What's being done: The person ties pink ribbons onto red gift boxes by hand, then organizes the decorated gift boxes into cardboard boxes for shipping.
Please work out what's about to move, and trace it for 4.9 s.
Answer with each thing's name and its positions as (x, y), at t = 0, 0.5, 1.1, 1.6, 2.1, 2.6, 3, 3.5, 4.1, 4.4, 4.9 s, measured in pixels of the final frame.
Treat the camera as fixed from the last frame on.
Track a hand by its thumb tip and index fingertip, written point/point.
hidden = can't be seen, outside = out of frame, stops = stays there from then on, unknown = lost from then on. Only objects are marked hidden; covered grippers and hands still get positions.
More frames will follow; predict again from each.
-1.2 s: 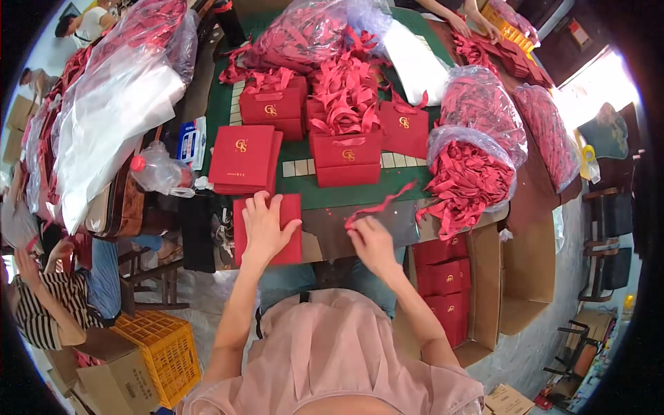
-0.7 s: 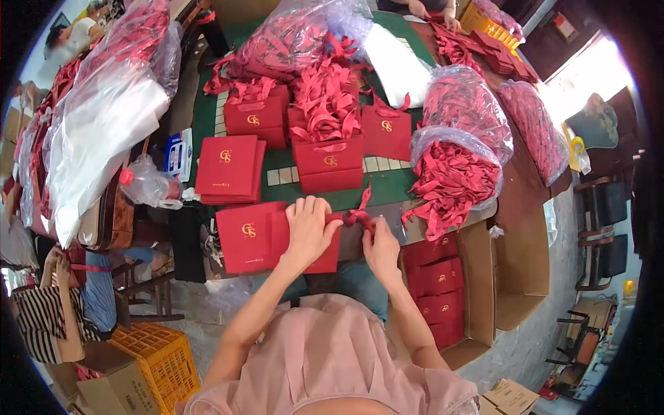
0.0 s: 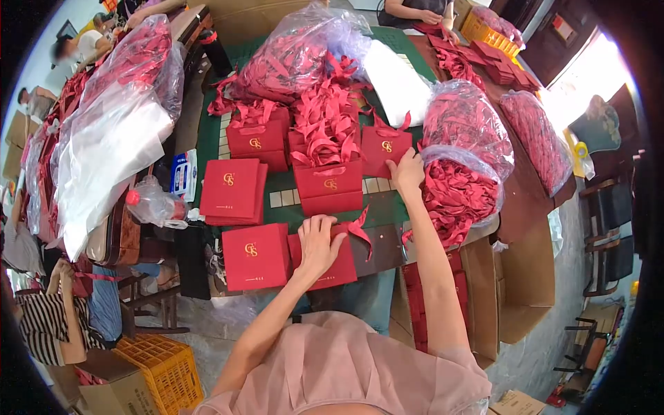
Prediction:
red gift bag with ribbon handles: (386, 153) (401, 180) (343, 247) (321, 246) stops
stack of red gift bags with ribbons: (328, 168) (328, 168) (328, 168) (330, 172) (333, 154) (336, 142) (343, 135) (368, 134) (385, 127) (386, 127) (390, 136)
left hand: (343, 236)/(334, 220) (323, 224)/(317, 216) (308, 201)/(290, 179) (314, 190)/(287, 169) (323, 175)/(293, 159) (336, 153)/(298, 140) (340, 144)/(315, 131) (364, 141)/(342, 127) (380, 134)/(359, 123) (379, 136)/(355, 125) (319, 204)/(315, 184)
right hand: (389, 163)/(411, 151) (427, 197)/(435, 180) (372, 252)/(375, 238) (358, 212)/(370, 201) (347, 156)/(363, 140) (351, 143)/(374, 129) (357, 135)/(364, 124) (382, 135)/(385, 132) (391, 142)/(421, 127) (364, 164)/(391, 137) (369, 196)/(370, 190)

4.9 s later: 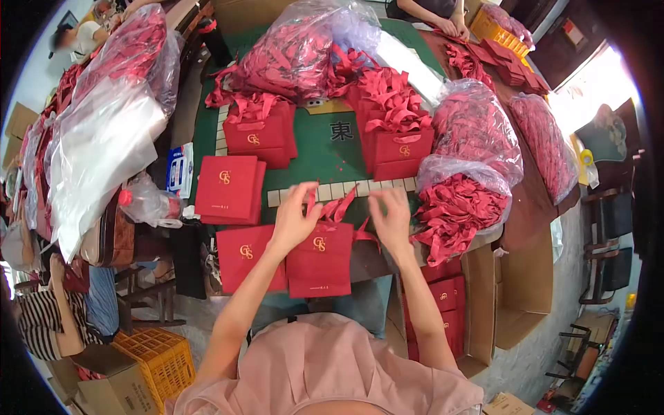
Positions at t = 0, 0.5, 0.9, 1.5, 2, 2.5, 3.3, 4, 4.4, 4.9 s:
red gift bag with ribbon handles: (320, 249) (320, 248) (318, 229) (327, 137) stops
single pink ribbon: (363, 233) (363, 233) (363, 233) (363, 233) (363, 233) (363, 233) (390, 258) (390, 256) (390, 257) (360, 268)
left hand: (319, 207)/(315, 186) (324, 246)/(321, 213) (317, 218)/(317, 208) (326, 112)/(327, 105) (329, 167)/(329, 151) (337, 260)/(334, 232) (340, 263)/(335, 238) (338, 258)/(340, 246) (338, 257)/(342, 248) (336, 263)/(340, 255)
right hand: (372, 200)/(374, 195) (360, 254)/(362, 243) (338, 274)/(353, 258) (339, 271)/(353, 255) (341, 267)/(353, 252) (384, 252)/(391, 245) (386, 276)/(384, 269) (351, 252)/(354, 250) (349, 252)/(354, 251) (351, 257)/(357, 251)

